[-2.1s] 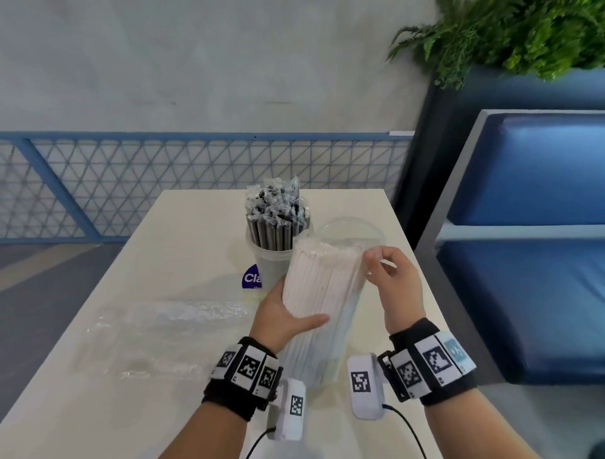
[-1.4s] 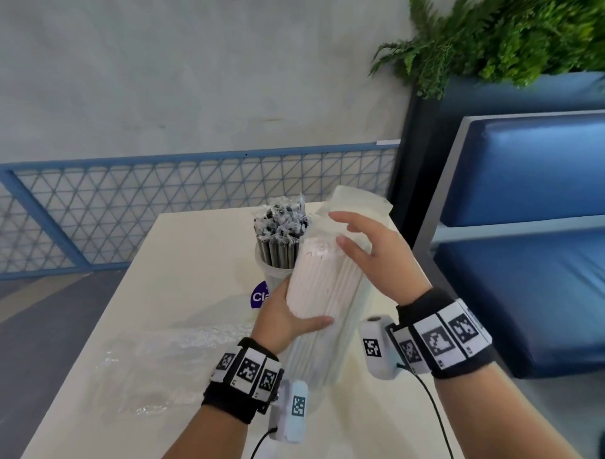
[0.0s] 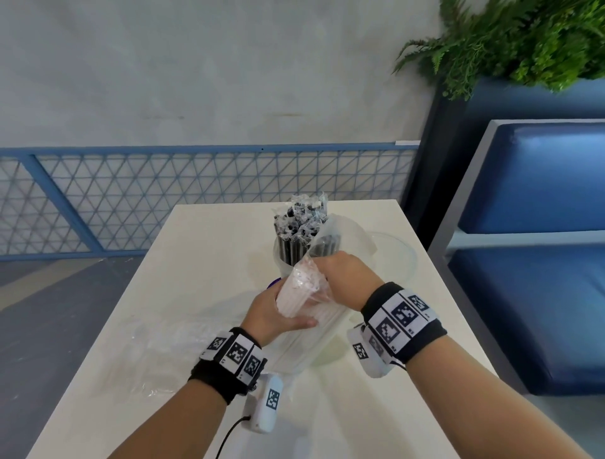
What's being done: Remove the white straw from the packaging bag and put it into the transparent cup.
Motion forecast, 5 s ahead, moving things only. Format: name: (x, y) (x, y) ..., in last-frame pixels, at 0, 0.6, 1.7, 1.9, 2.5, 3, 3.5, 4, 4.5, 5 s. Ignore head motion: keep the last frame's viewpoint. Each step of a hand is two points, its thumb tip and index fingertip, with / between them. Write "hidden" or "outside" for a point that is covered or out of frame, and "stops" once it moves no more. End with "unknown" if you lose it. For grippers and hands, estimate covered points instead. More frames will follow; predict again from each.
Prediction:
clear plastic packaging bag: (307, 310) (306, 305) (308, 312) (310, 313) (312, 311) (317, 309) (323, 303) (324, 302) (320, 299) (309, 307)
bundle of white wrapped straws: hidden (334, 248) (350, 214) (346, 215) (352, 197) (429, 174) (501, 136) (398, 225) (413, 256) (413, 256)
left hand: (319, 323)/(306, 283) (321, 313)/(306, 279) (330, 309)/(313, 280) (329, 309)/(314, 281) (327, 306)/(314, 284) (319, 295)/(308, 282) (318, 293)/(309, 281) (317, 294)/(307, 278) (319, 296)/(305, 277) (312, 297)/(299, 256)
right hand: (314, 278)/(304, 263) (309, 249)/(339, 213) (323, 220)/(335, 214) (310, 242)/(319, 228) (310, 241)/(323, 230) (372, 189)/(374, 190) (441, 165)/(443, 165) (375, 224)/(388, 215) (343, 238)/(349, 227) (331, 249)/(338, 267)

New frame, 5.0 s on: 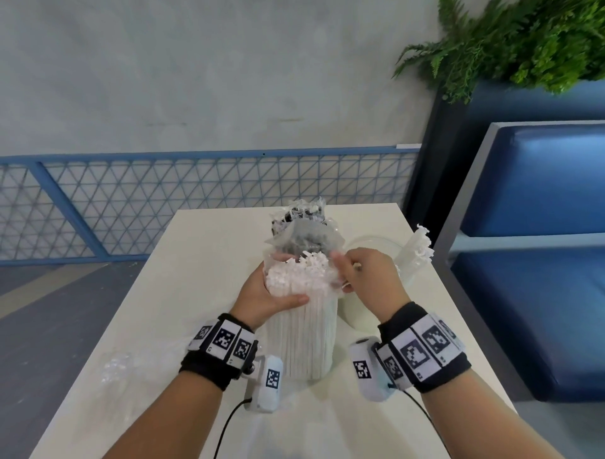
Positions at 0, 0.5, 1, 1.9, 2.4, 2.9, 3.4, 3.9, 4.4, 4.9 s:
clear plastic packaging bag: (305, 312) (306, 317) (304, 322) (305, 326) (307, 315) (307, 313) (308, 308) stops
bundle of white wrapped straws: hidden hidden hidden (337, 264) (385, 224) (406, 227) (453, 199) (389, 237) (377, 260) (369, 248)
left hand: (308, 301)/(295, 261) (311, 303)/(301, 264) (312, 317)/(297, 266) (312, 302)/(299, 271) (311, 300)/(298, 276) (308, 294)/(294, 273) (303, 292)/(292, 274) (306, 295)/(296, 274) stops
right hand: (327, 254)/(334, 272) (316, 291)/(326, 247) (305, 298)/(317, 272) (311, 270)/(328, 248) (369, 198)/(376, 197) (410, 194)/(412, 194) (464, 161)/(467, 167) (384, 208)/(408, 187) (367, 260)/(401, 225) (367, 239)/(369, 226)

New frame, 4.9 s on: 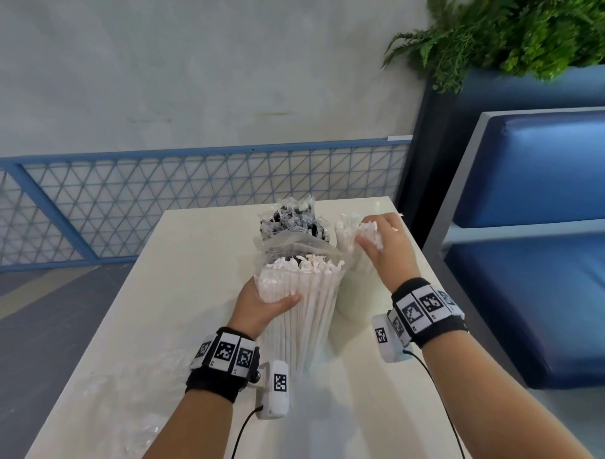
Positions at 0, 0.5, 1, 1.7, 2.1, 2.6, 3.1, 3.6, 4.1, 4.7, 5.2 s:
clear plastic packaging bag: (302, 308) (299, 315) (295, 317) (296, 325) (300, 327) (302, 319) (306, 320) (307, 319) (306, 312) (306, 308) (308, 307)
bundle of white wrapped straws: hidden hidden hidden hidden (330, 279) (343, 268) (363, 251) (378, 242) (430, 209) (385, 228) (368, 238)
left hand: (298, 297)/(289, 275) (299, 299)/(289, 275) (297, 303)/(287, 277) (307, 317)/(293, 270) (306, 317)/(294, 276) (305, 313)/(295, 283) (310, 313)/(298, 281) (310, 315)/(298, 277) (297, 305)/(286, 279) (297, 307)/(285, 279) (302, 305)/(288, 280)
right hand: (358, 237)/(360, 223) (317, 269)/(319, 248) (322, 271)/(314, 251) (293, 297)/(304, 273) (311, 265)/(319, 256) (324, 245)/(345, 233) (358, 221)/(365, 219) (356, 231)/(364, 227) (407, 197)/(416, 197) (362, 219)/(390, 200) (351, 226)/(357, 218)

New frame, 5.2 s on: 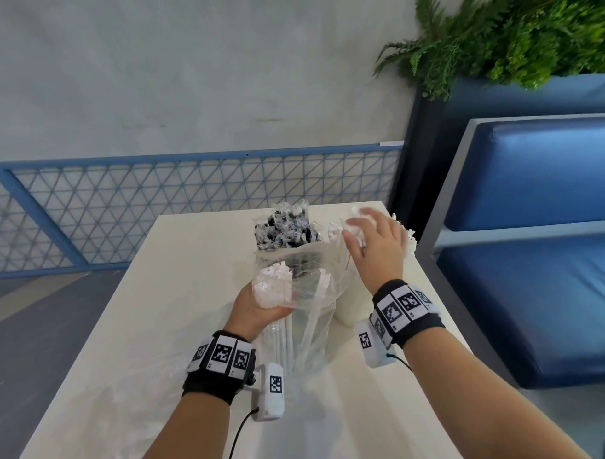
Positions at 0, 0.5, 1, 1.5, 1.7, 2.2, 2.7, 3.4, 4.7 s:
clear plastic packaging bag: (302, 310) (301, 312) (300, 312) (295, 323) (290, 330) (287, 331) (296, 320) (311, 312) (302, 291)
bundle of white wrapped straws: hidden hidden hidden (276, 304) (281, 304) (285, 302) (309, 282) (351, 256) (387, 209)
left hand: (297, 309)/(283, 284) (296, 310)/(282, 284) (295, 310)/(281, 285) (300, 317)/(285, 280) (301, 317)/(287, 273) (306, 339)/(285, 280) (316, 345)/(307, 295) (325, 330)/(316, 285) (307, 317)/(301, 296)
right hand: (345, 230)/(351, 222) (346, 256)/(366, 218) (350, 233)/(361, 208) (310, 288)/(306, 266) (281, 311)/(284, 266) (260, 310)/(281, 269) (288, 265)/(299, 251) (328, 243)/(341, 234) (360, 224)/(380, 208)

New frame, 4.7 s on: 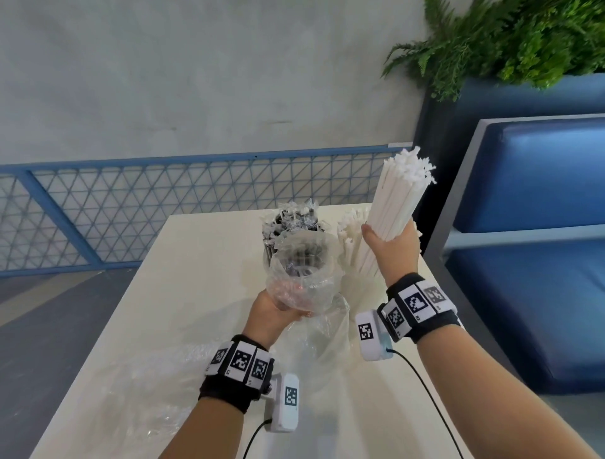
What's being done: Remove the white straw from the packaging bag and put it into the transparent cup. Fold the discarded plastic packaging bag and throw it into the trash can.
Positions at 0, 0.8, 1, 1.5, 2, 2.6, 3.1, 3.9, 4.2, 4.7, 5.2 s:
clear plastic packaging bag: (307, 289) (300, 286) (285, 279) (245, 328) (228, 358) (224, 368) (218, 364) (217, 364) (212, 365) (227, 379) (232, 380)
bundle of white wrapped straws: (392, 208) (375, 239) (376, 244) stops
left hand: (312, 315)/(307, 294) (308, 310)/(302, 288) (299, 307)/(291, 287) (239, 318)/(226, 311) (205, 329)/(182, 327) (159, 334)/(156, 352) (142, 322)/(149, 338) (131, 336)/(134, 341) (151, 341)/(149, 333) (245, 414)/(228, 357) (220, 422)/(208, 359)
right hand: (365, 223)/(386, 208) (356, 245)/(377, 231) (358, 261)/(398, 234) (305, 331)/(319, 313) (287, 334)/(283, 335) (285, 326)/(285, 334) (297, 321)/(290, 335) (305, 335)/(309, 328) (257, 376)/(260, 322) (250, 406)/(260, 353) (267, 416)/(280, 346)

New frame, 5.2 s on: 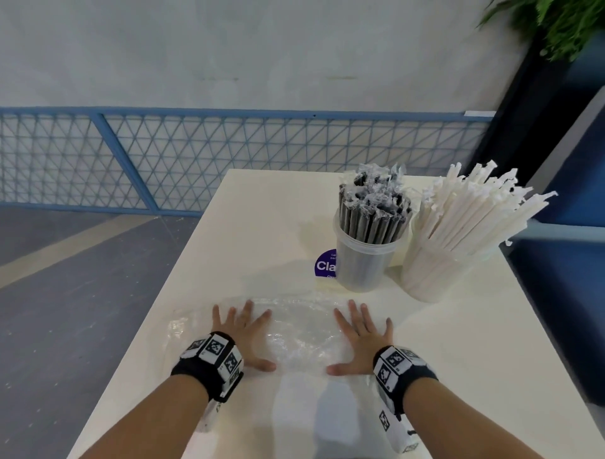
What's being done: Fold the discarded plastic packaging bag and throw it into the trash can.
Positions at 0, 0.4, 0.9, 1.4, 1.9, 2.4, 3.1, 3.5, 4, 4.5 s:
clear plastic packaging bag: (298, 333) (317, 289) (317, 289) (317, 289) (317, 289) (317, 289) (317, 289) (317, 289) (317, 289) (294, 321)
bundle of white wrapped straws: (468, 220) (468, 220) (476, 212) (482, 195) (479, 212) (472, 218) (463, 221) stops
left hand: (284, 368)/(268, 309) (393, 299)/(394, 245) (474, 258)/(429, 192) (476, 220)/(459, 191) (482, 189)/(473, 144) (460, 248)/(443, 186) (456, 244)/(444, 193) (467, 226)/(456, 175) (310, 283)/(305, 260) (277, 300)/(282, 297)
right hand: (325, 371)/(337, 309) (431, 276)/(453, 266) (465, 234)/(501, 191) (474, 205)/(498, 185) (487, 189)/(507, 158) (458, 245)/(472, 191) (461, 237)/(483, 187) (485, 205)/(519, 173) (401, 273)/(407, 257) (298, 326)/(297, 285)

